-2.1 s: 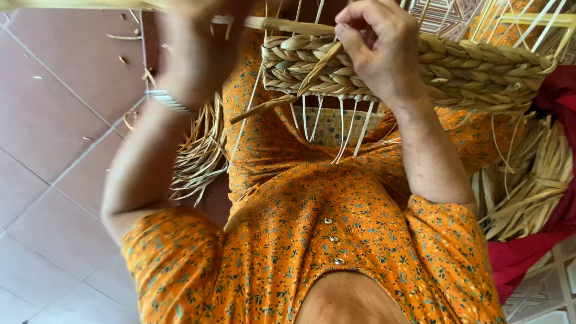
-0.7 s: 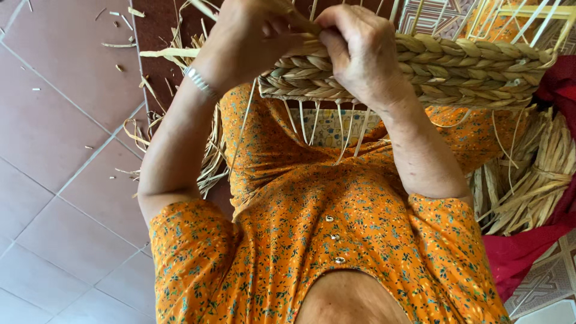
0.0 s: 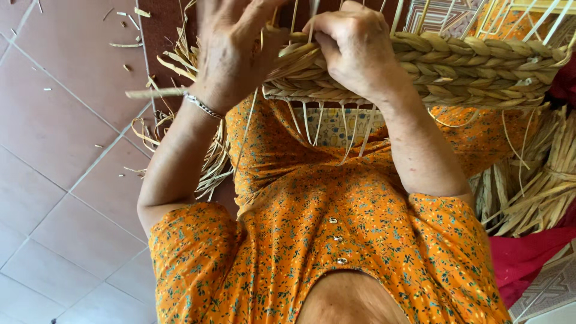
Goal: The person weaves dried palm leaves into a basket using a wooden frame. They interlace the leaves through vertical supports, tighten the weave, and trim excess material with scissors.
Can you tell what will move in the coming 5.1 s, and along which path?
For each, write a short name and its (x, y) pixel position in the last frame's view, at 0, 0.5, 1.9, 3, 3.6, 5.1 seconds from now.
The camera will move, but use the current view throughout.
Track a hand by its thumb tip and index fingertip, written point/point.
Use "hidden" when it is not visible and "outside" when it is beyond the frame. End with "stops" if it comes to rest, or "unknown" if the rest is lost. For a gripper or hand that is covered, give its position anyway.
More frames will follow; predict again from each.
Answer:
woven basket on frame: (409, 63) (411, 63) (404, 62) (404, 58) (396, 65) (427, 56)
tan dried leaf strand: (180, 91) (168, 89) (268, 61) (284, 69) (275, 3) hidden
pale dried leaf strand: (279, 65) (262, 70) (291, 5) (218, 44) (183, 52) hidden
left hand: (280, 33)/(278, 12) (257, 51)/(246, 43) outside/(258, 14) (270, 92)/(255, 54) (254, 8)/outside (244, 23)/(255, 8)
right hand: (317, 31)/(313, 34) (315, 16)/(326, 3) (308, 17)/(306, 18) (291, 8)/outside (280, 14)/outside (300, 18)/(304, 16)

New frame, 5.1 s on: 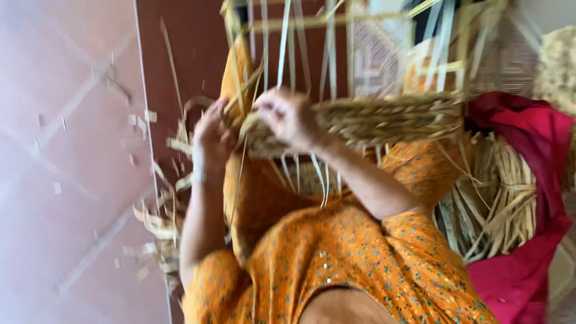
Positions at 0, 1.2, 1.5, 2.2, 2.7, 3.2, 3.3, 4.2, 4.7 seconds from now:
woven basket on frame: (356, 115) (327, 123) (329, 121) (344, 114) (340, 117) (341, 117) (343, 116) (350, 124) (356, 124)
tan dried leaf strand: hidden (253, 95) (249, 91) (267, 83) (276, 78) (216, 100) (215, 99) (306, 142) (312, 134)
pale dried leaf strand: hidden (198, 156) (209, 113) (193, 112) (198, 101) (197, 94) (200, 92) (258, 90) (249, 86)
left hand: (216, 118)/(224, 106) (235, 144)/(226, 148) (233, 125)/(220, 114) (234, 103)/(235, 105) (247, 110)/(250, 103) (237, 110)/(246, 107) (238, 110)/(246, 107) (260, 112)/(251, 96) (254, 104)/(239, 95)
right hand: (256, 108)/(259, 107) (233, 106)/(234, 103) (234, 102)/(236, 103) (251, 91)/(250, 88) (254, 98)/(245, 93) (253, 96)/(250, 97) (254, 99)/(254, 102) (354, 188)/(367, 175) (276, 92)/(275, 64)

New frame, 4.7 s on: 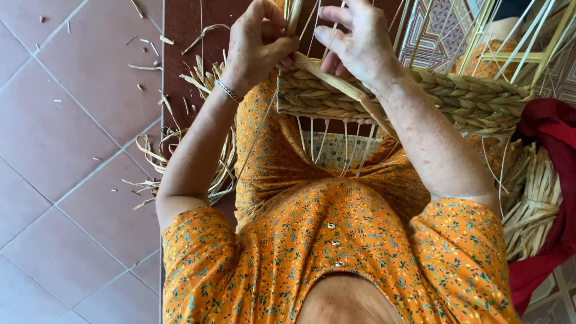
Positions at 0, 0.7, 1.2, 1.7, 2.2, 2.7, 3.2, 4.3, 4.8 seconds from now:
woven basket on frame: (405, 93) (403, 87) (424, 95) (380, 86) (377, 85) (376, 87) (391, 90) (402, 76) (404, 83)
tan dried leaf strand: (351, 92) (345, 92) (343, 89) (365, 127) (360, 127) (357, 131) (377, 131) (389, 66) (345, 65)
pale dried leaf strand: (293, 14) (318, 42) (338, 62) (318, 72) (319, 72) (318, 74) hidden hidden (340, 48)
long dried leaf strand: hidden hidden hidden hidden hidden hidden hidden (420, 58) (443, 70)
left hand: (293, 40)/(280, 23) (309, 55)/(303, 44) (317, 43)/(315, 42) (280, 50)/(277, 57) (278, 51)/(274, 58) (277, 54)/(274, 60) (302, 45)/(298, 43) (304, 38)/(299, 34) (316, 25)/(318, 22)
right hand: (326, 29)/outside (319, 42)/(328, 36) (351, 70)/(364, 73) (534, 133)/(528, 135) (514, 135)/(511, 138) unknown

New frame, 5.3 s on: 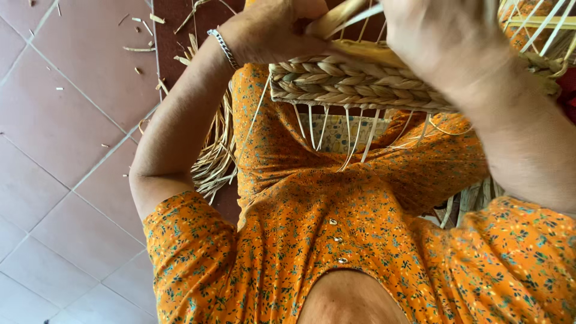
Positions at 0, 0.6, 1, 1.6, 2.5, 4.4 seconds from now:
woven basket on frame: (405, 76) (414, 79) stops
tan dried leaf strand: (369, 58) (384, 65) (358, 76) (361, 50) (377, 46) (376, 54)
long dried leaf strand: (356, 9) (457, 11) (468, 63) (491, 44) (476, 44) (415, 22)
left hand: (326, 50)/(313, 37) (315, 41)/(314, 32) (334, 9)/outside (327, 32)/(341, 26) (341, 37)/(330, 24) (367, 17)/(369, 12)
right hand: (383, 17)/(391, 24) (350, 32)/(371, 23) (359, 45)/(379, 55) (374, 50)/(387, 45) (356, 37)/(382, 32) (431, 26)/(434, 21)

